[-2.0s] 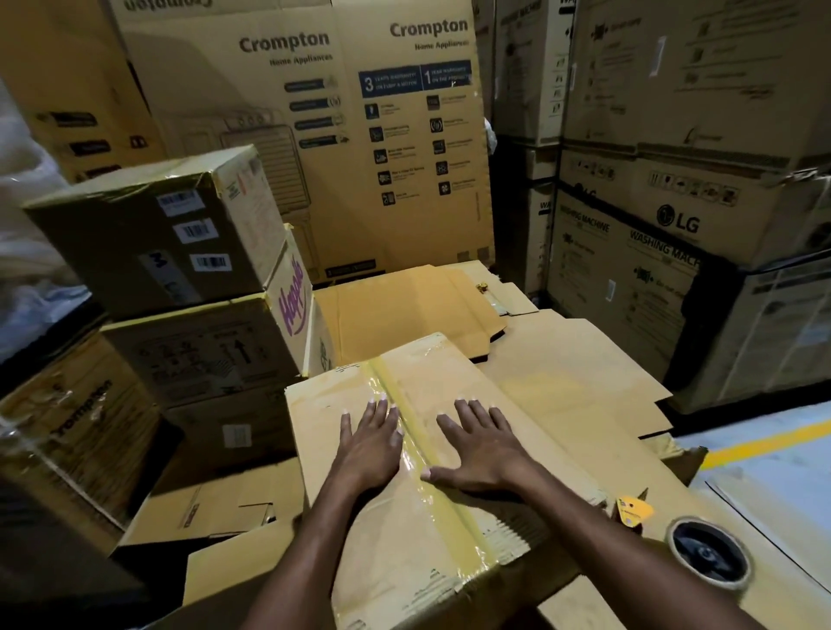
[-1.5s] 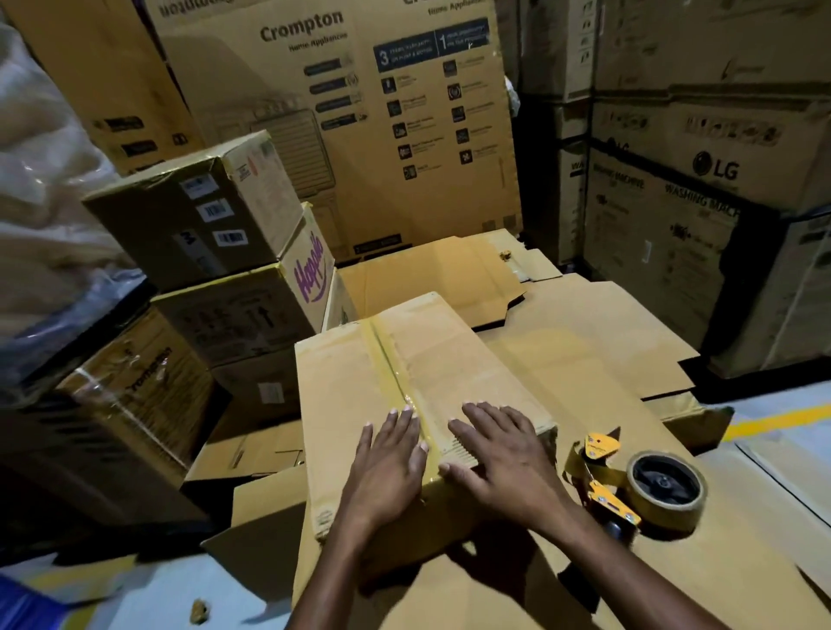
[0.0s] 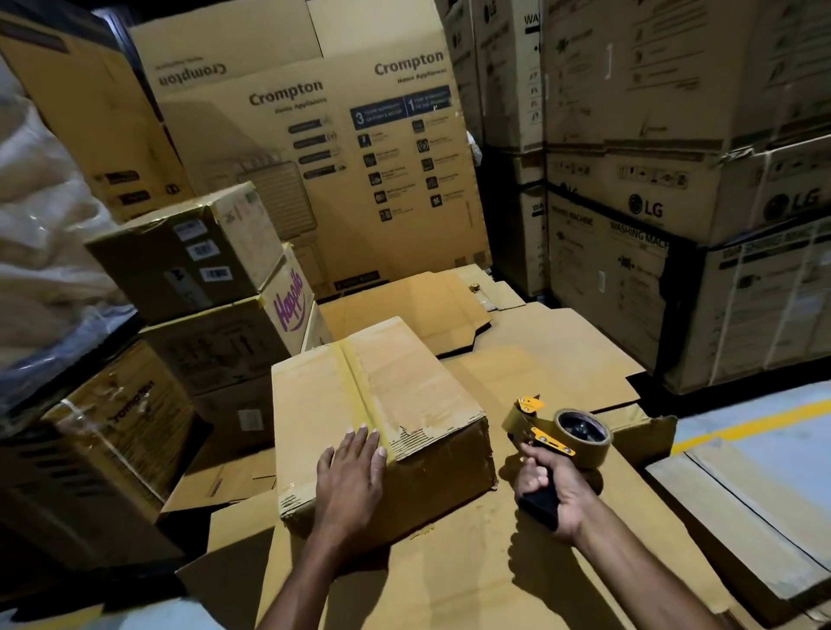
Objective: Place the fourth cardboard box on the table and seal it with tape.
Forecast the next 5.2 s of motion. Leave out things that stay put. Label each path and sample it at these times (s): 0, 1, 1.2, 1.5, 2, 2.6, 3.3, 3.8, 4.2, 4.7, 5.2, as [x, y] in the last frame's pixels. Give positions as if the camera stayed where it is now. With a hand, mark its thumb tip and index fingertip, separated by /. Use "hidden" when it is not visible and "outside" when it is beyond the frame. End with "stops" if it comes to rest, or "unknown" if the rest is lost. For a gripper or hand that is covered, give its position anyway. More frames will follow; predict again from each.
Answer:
brown cardboard box with yellow tape: [379, 422] [395, 416] [403, 412] [404, 416] [418, 421] stops
orange and black tape dispenser with tape roll: [556, 448] [512, 385] [503, 370] [461, 349] [389, 353] [348, 384] [349, 395] [349, 408] [351, 413] [353, 415] [345, 420]
left hand: [377, 449]/[371, 423] [370, 447]/[288, 443] [376, 431]/[299, 423] [372, 434]/[299, 422] [324, 388]/[360, 413] [293, 418]/[298, 415] [284, 414]/[279, 427] [294, 425]/[291, 440] [292, 432]/[302, 438] [292, 433]/[289, 442] [294, 439]/[291, 452]
right hand: [516, 449]/[531, 463] [482, 433]/[485, 433] [487, 413]/[491, 420] [438, 398]/[443, 408] [370, 397]/[381, 404] [338, 420]/[352, 423] [349, 430]/[367, 433] [352, 439]/[371, 439] [358, 439]/[373, 442] stops

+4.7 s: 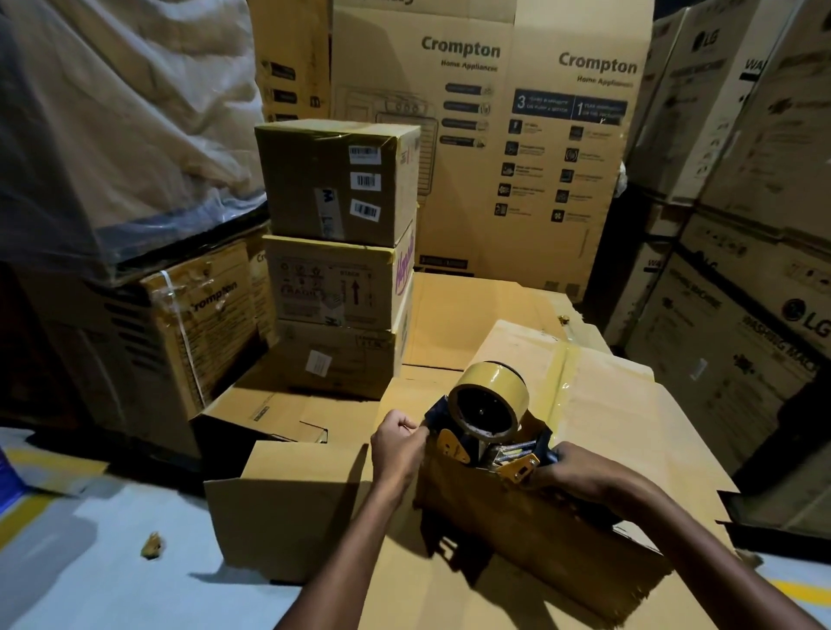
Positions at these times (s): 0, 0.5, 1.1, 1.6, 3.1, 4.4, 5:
orange and black tape dispenser with tape roll: [486, 431] [487, 437] [548, 455] [561, 460] [709, 539] outside [744, 624]
left hand: [421, 425]/[415, 432] [421, 432]/[412, 444] [465, 438]/[424, 453] [495, 447]/[446, 473] [621, 531]/[605, 548] [643, 507]/[591, 524] [657, 514]/[591, 532]
right hand: [520, 476]/[530, 484] [520, 478]/[539, 492] [600, 514]/[608, 522] [622, 524]/[633, 533] outside outside outside

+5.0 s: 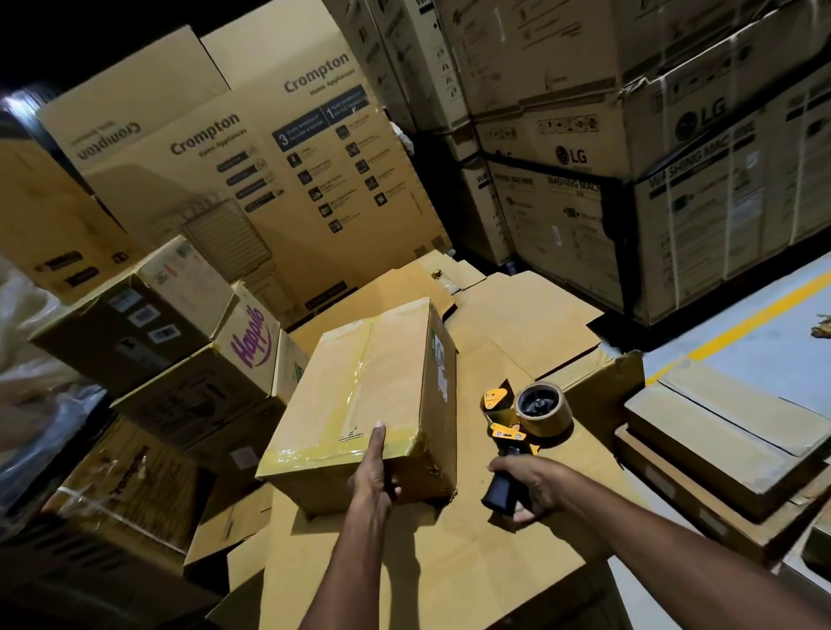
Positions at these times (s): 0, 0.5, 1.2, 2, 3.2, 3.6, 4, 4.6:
orange and black tape dispenser with tape roll: [518, 435] [492, 449] stops
left hand: [385, 420]/[388, 454] [372, 433]/[366, 476] [395, 435]/[384, 443] [415, 473]/[383, 448] [324, 471]/[312, 445] [293, 459]/[261, 450] [272, 466]/[248, 445] [263, 479]/[257, 465]
right hand: [485, 474]/[499, 488] [454, 435]/[484, 468] [416, 449]/[429, 452] [409, 442]/[432, 446] [359, 497]/[331, 458] [324, 459]/[342, 440] [319, 463]/[338, 439] [282, 470]/[298, 449]

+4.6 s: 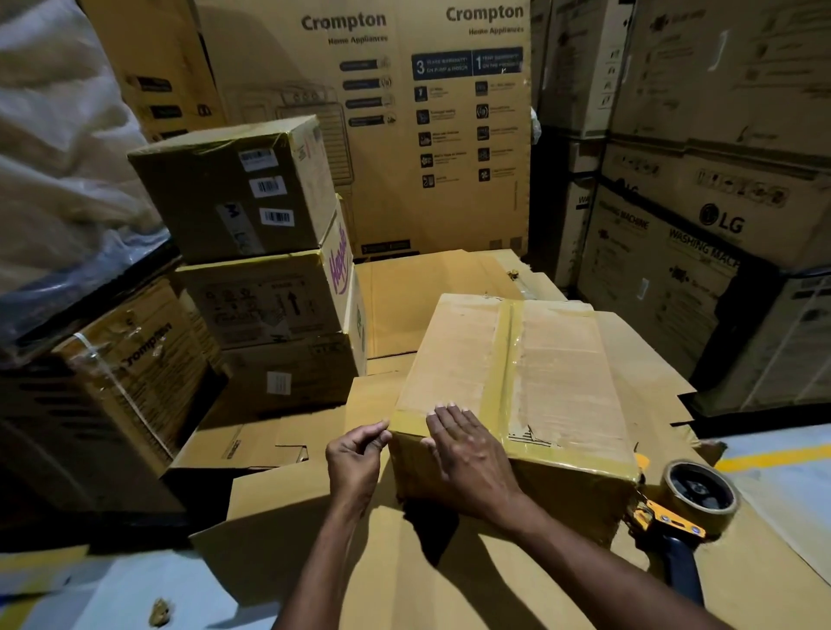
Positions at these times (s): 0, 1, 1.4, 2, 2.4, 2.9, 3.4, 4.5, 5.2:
brown cardboard box with yellow tape: [513, 409] [513, 409] [513, 409] [513, 409] [510, 408] [470, 396] [446, 398] [470, 384] [482, 405]
left hand: [385, 439]/[387, 421] [410, 464]/[414, 418] [406, 475]/[411, 421] [489, 471]/[453, 422] [593, 509]/[557, 441] [482, 480]/[473, 454] [377, 475]/[373, 446] [565, 456]/[502, 415] [458, 496]/[425, 411]
right hand: [427, 442]/[435, 421] [453, 452]/[445, 430] [558, 475]/[540, 453] [643, 493]/[623, 441] [630, 492]/[610, 439] [515, 462]/[500, 447] [536, 360]/[557, 352] [546, 424]/[573, 436] [556, 372]/[584, 365]

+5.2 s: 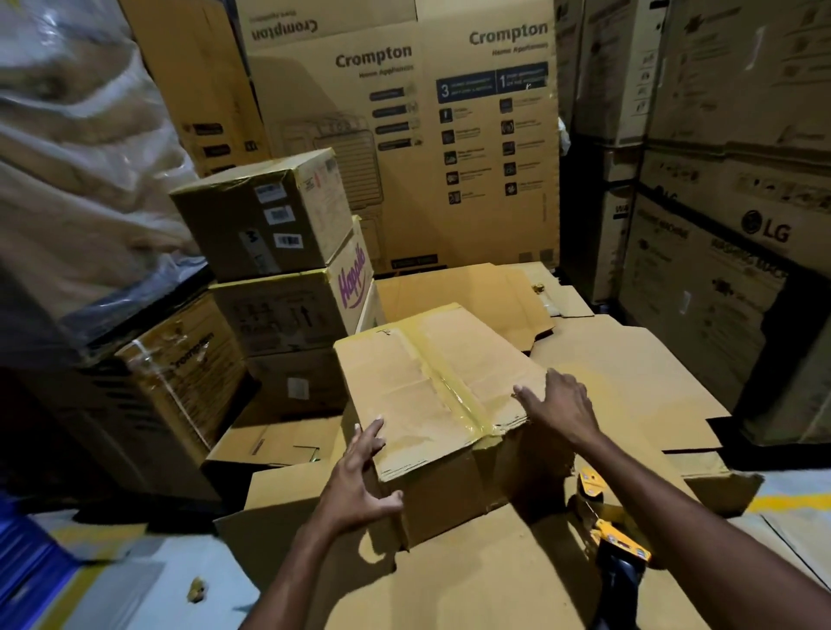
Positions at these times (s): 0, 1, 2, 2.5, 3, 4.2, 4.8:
orange and black tape dispenser with tape roll: [621, 536] [621, 536] [621, 536] [621, 536] [648, 546] [497, 359] [436, 382]
left hand: [404, 496]/[381, 416] [443, 442]/[427, 451] [462, 478]/[422, 440] [581, 564]/[577, 554] [606, 586]/[624, 600] [404, 417]/[429, 420] [380, 431]/[386, 427]
right hand: [516, 386]/[552, 380] [471, 443]/[481, 422] [513, 493]/[502, 434] [647, 569]/[683, 575] [619, 575]/[617, 584] [487, 407]/[491, 411] [443, 427]/[462, 435]

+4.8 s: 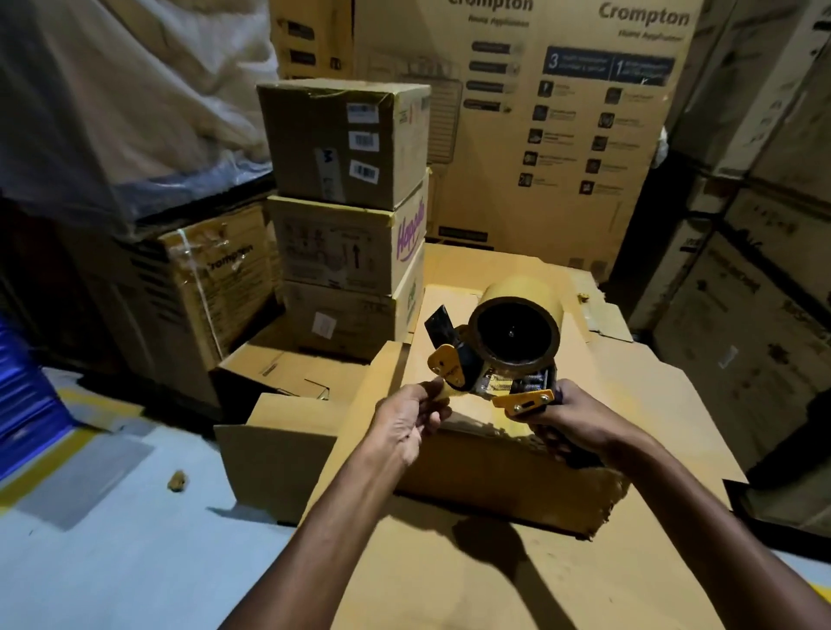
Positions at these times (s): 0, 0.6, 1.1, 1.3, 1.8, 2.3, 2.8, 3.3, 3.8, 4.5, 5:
orange and black tape dispenser with tape roll: [506, 364] [474, 384] [475, 387] [469, 394] [466, 395] [464, 396] [533, 404] [564, 411] [586, 423] [645, 434] [665, 446]
left hand: [434, 396]/[442, 393] [392, 394]/[389, 402] [387, 396]/[386, 407] [387, 402]/[388, 415] [379, 417]/[382, 423] [395, 413]/[372, 429] [403, 400]/[377, 421] [471, 414]/[463, 417] [472, 423]/[464, 432] [573, 443]/[559, 433] [575, 444]/[560, 447]
right hand: [510, 412]/[529, 427] [498, 435]/[505, 441] [507, 428]/[525, 439] [501, 433]/[525, 449] [499, 434]/[517, 448] [499, 436]/[521, 442] [570, 442]/[587, 452] [605, 459]/[625, 468] [631, 467]/[651, 480] [702, 491]/[710, 498] [722, 504]/[732, 514]

